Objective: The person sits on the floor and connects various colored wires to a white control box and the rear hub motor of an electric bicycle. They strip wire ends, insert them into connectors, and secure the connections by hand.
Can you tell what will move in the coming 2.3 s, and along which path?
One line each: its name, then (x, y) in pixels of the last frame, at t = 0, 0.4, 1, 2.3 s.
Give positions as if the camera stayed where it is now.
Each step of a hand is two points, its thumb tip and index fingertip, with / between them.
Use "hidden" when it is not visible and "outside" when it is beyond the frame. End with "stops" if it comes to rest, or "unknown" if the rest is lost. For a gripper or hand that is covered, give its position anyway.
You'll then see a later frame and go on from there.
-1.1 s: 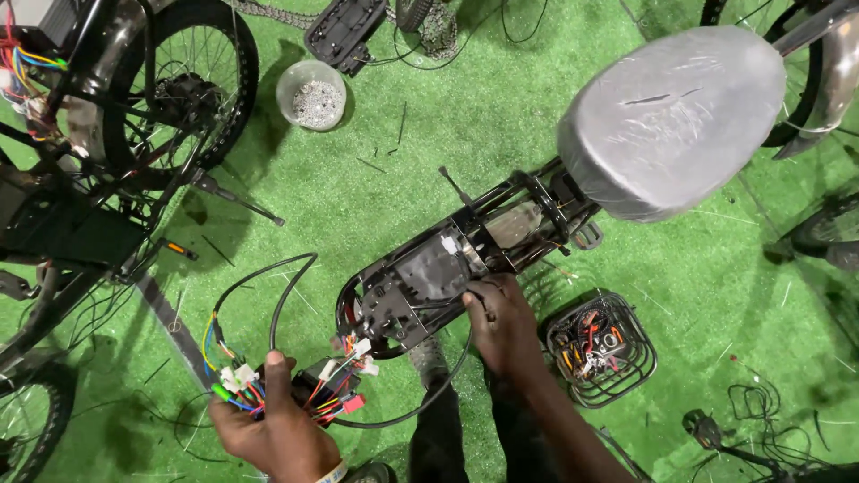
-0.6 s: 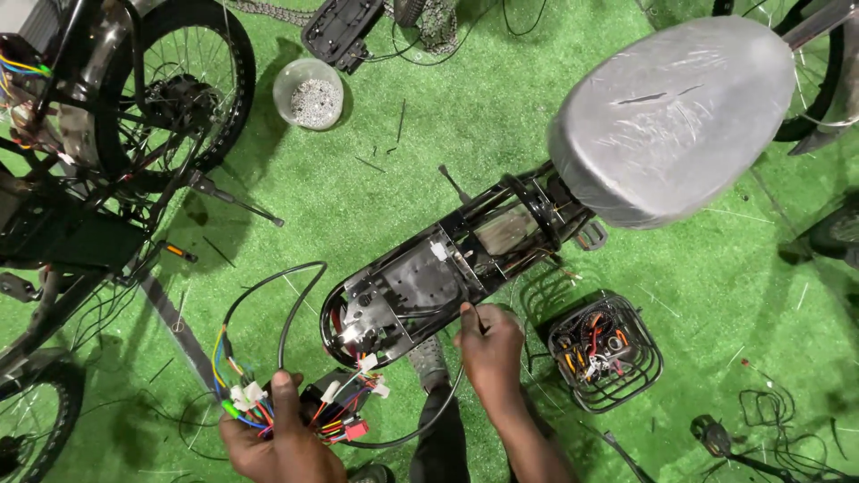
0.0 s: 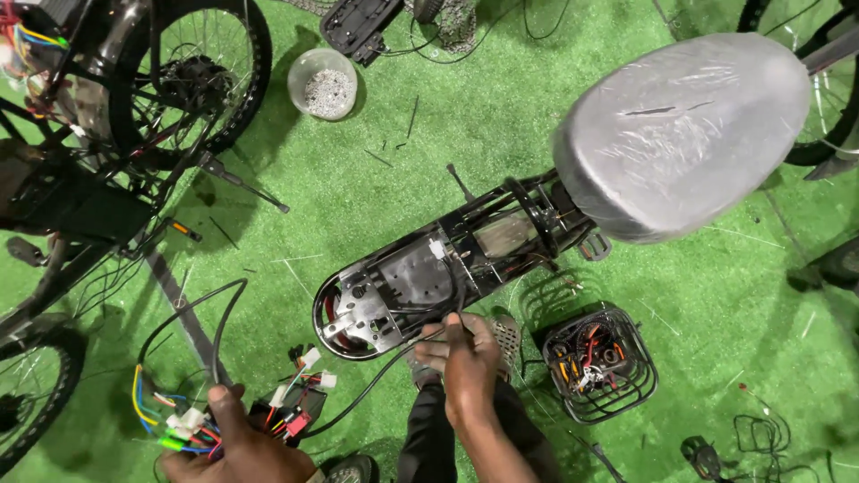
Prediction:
controller box with colored wires and black cable: (262, 419) (357, 375) (381, 356) (443, 307)
left hand: (208, 398)/(192, 418) (375, 344)/(337, 346) (386, 325)/(361, 338) (473, 289)/(426, 288)
right hand: (453, 319)/(448, 319) (470, 303)/(468, 295) (512, 287)/(510, 293) (482, 241)/(477, 232)

